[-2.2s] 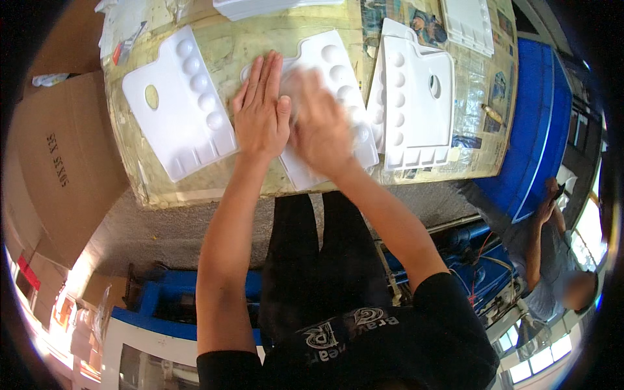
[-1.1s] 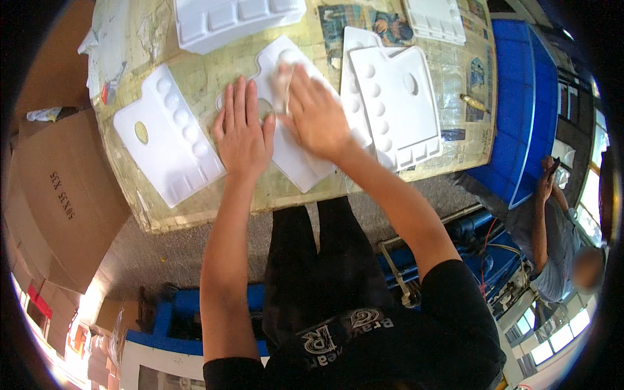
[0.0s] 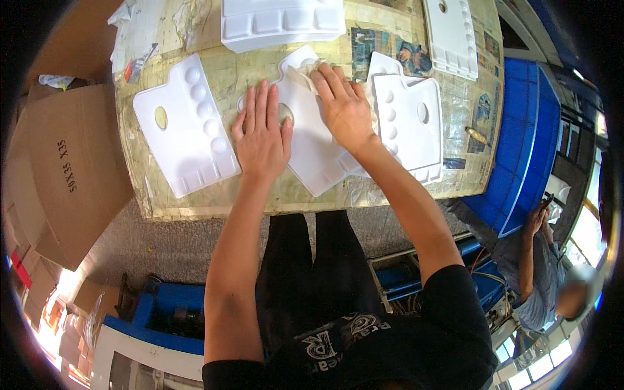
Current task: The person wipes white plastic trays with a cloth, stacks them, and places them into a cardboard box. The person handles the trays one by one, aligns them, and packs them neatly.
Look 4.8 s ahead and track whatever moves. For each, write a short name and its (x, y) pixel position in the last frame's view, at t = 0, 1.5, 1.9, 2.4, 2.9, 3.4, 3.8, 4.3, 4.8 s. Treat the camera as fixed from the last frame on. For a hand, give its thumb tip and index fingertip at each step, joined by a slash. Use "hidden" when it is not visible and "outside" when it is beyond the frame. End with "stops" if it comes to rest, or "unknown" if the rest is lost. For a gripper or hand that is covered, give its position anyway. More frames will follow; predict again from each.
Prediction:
white wiping cloth: (308, 76) (357, 167) (359, 122) (349, 184) (422, 145) (386, 80) (415, 84) (408, 93) (437, 111)
white plastic palette tray: (307, 122) (310, 127) (292, 135) (187, 124) (184, 128) stops
white plastic palette tray: (408, 127) (408, 127) (408, 127) (408, 127) (408, 127) (402, 153) (404, 151) (397, 150) (399, 149)
left hand: (287, 120)/(273, 88) (279, 150)/(251, 125) (285, 159)/(269, 157) (164, 156)/(142, 157) (401, 208)/(404, 194) (402, 206)/(403, 180) (405, 203)/(403, 181) (405, 199)/(405, 177) (410, 199)/(408, 175)
right hand: (325, 93)/(317, 74) (365, 177)/(358, 162) (341, 136)/(354, 123) (331, 187)/(332, 178) (421, 166)/(425, 149) (384, 107)/(384, 81) (401, 111)/(416, 86) (395, 120)/(408, 98) (415, 122)/(440, 103)

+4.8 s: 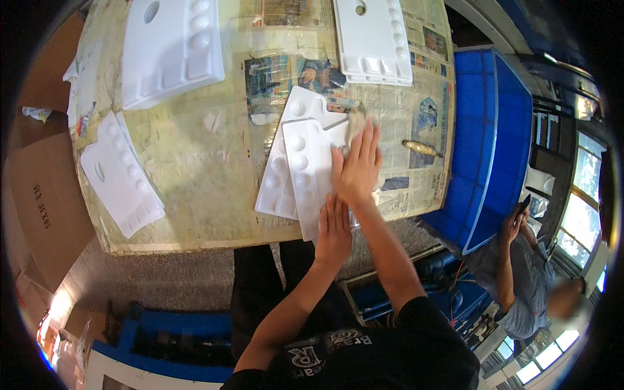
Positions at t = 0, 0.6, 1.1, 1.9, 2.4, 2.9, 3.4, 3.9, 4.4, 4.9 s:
white wiping cloth: (359, 129) (349, 149) (360, 200) (347, 207) (320, 238) (367, 218) (255, 289) (321, 204) (236, 202) (260, 170)
white plastic palette tray: (324, 175) (319, 172) (328, 170) (330, 171) (337, 169) (327, 182) (258, 188) (275, 167) (238, 197) (235, 198)
left hand: (348, 225)/(342, 201) (342, 223)/(338, 200) (340, 221)/(335, 197) (347, 152)/(349, 124) (341, 158)/(345, 127) (339, 213)/(327, 183) (207, 231)/(207, 213) (243, 181)/(228, 174) (232, 227)/(201, 218) (245, 222)/(205, 215)
right hand: (333, 145)/(362, 120) (331, 174)/(349, 147) (348, 217)/(361, 195) (354, 213)/(356, 201) (321, 248)/(313, 235) (361, 212)/(371, 210) (254, 293)/(247, 268) (313, 206)/(323, 202) (247, 215)/(230, 207) (216, 193)/(199, 173)

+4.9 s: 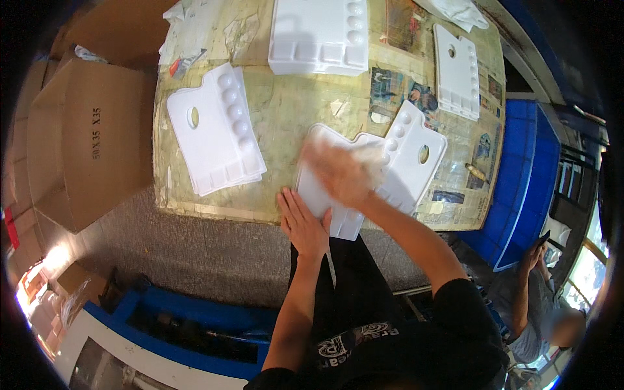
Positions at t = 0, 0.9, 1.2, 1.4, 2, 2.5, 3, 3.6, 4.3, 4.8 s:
white wiping cloth: (363, 161) (367, 150) (360, 155) (368, 152) (364, 226) (358, 225) (330, 217) (390, 209) (395, 216) (452, 180)
white plastic palette tray: (336, 180) (338, 172) (339, 175) (328, 175) (338, 182) (337, 180) (341, 180) (360, 171) (212, 139) (218, 134)
left hand: (329, 208)/(292, 193) (336, 199)/(298, 184) (333, 200)/(293, 187) (326, 202)/(287, 191) (339, 166)/(331, 129) (327, 157)/(326, 126) (330, 160)/(326, 128) (336, 198)/(309, 172) (175, 157)/(168, 151) (394, 218)/(396, 205)
right hand: (315, 173)/(303, 150) (353, 163)/(364, 137) (355, 170)/(370, 139) (354, 166)/(366, 139) (353, 240)/(337, 231) (342, 240)/(324, 228) (300, 239)/(279, 224) (389, 217)/(401, 197) (392, 219)/(403, 199) (447, 190)/(461, 175)

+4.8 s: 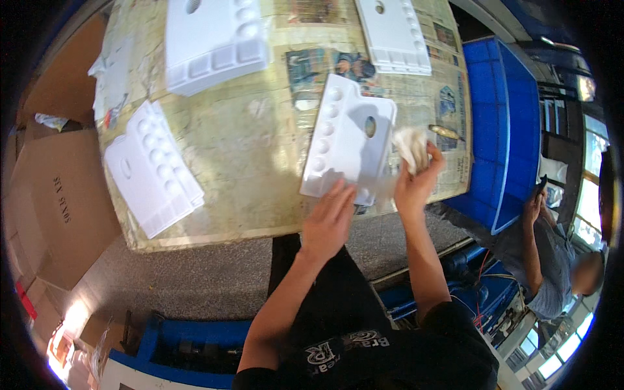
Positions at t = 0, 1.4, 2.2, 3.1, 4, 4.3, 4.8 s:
white wiping cloth: (412, 149) (336, 77) (394, 135) (371, 188) (348, 167) (275, 117) (354, 187)
white plastic palette tray: (349, 139) (340, 147) (346, 144) (349, 143) (311, 162) (313, 163) (318, 165)
left hand: (354, 208)/(354, 193) (362, 195)/(359, 165) (338, 132)/(341, 107) (322, 185)/(311, 162) (316, 230)/(310, 212) (327, 232)/(325, 210) (329, 229)/(324, 208)
right hand: (410, 162)/(421, 141) (319, 108)/(310, 91) (375, 157)/(378, 135) (370, 194)/(378, 186) (345, 206)/(336, 178) (270, 153)/(253, 129) (340, 209)/(347, 182)

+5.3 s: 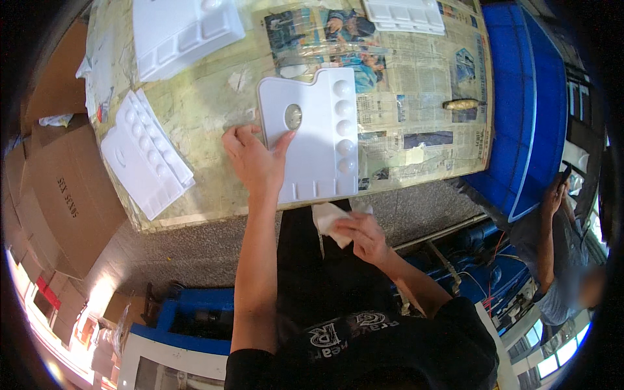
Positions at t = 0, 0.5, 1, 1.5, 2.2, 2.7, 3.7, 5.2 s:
white wiping cloth: (333, 221) (372, 149) (368, 96) (368, 96) (368, 96) (365, 102) hidden hidden
white plastic palette tray: (310, 136) (228, 155) (156, 163) hidden hidden hidden hidden hidden
stack of white palette trays: hidden hidden (173, 149) (126, 170) (175, 174) (150, 191) (129, 213) hidden
left hand: (291, 132)/(254, 129) (199, 154)/(169, 157) (144, 163)/(130, 175) (120, 181)/(113, 171) (146, 156)/(138, 165) (116, 199)/(115, 194) (58, 162)/(69, 126) unknown
right hand: (352, 234)/(336, 228) (386, 147)/(379, 133) (232, 127)/(235, 112) (150, 190)/(157, 147) (220, 165)/(214, 137) (352, 103)/(353, 84) unknown

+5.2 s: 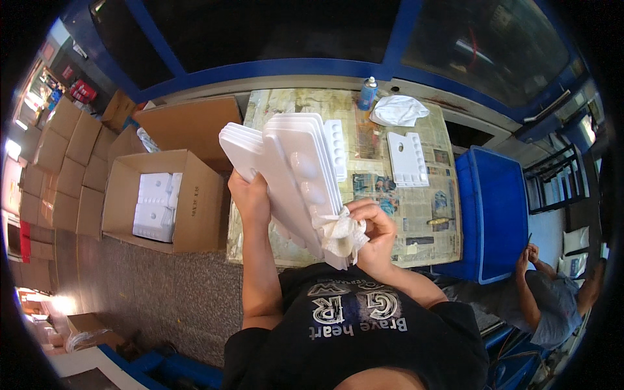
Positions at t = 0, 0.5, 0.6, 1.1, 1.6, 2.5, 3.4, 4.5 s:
white wiping cloth: (341, 232) (342, 196) (339, 214) (363, 221) (366, 221) (375, 192) (372, 220) (377, 208)
stack of white palette trays: (293, 183) (301, 182) (295, 183) (302, 172) (301, 174) (313, 175) (304, 174) (315, 178)
left hand: (262, 167)/(261, 158) (271, 168)/(271, 157) (265, 167)/(265, 156) (270, 159)/(272, 146) (269, 160)/(271, 149) (278, 160)/(279, 151) (275, 160)/(274, 150) (282, 161)/(276, 153)
right hand: (338, 231)/(346, 221) (342, 198)/(342, 183) (344, 211)/(345, 200) (356, 228)/(360, 211) (358, 228)/(360, 211) (358, 196)/(365, 182) (357, 225)/(361, 213) (362, 208)/(372, 204)

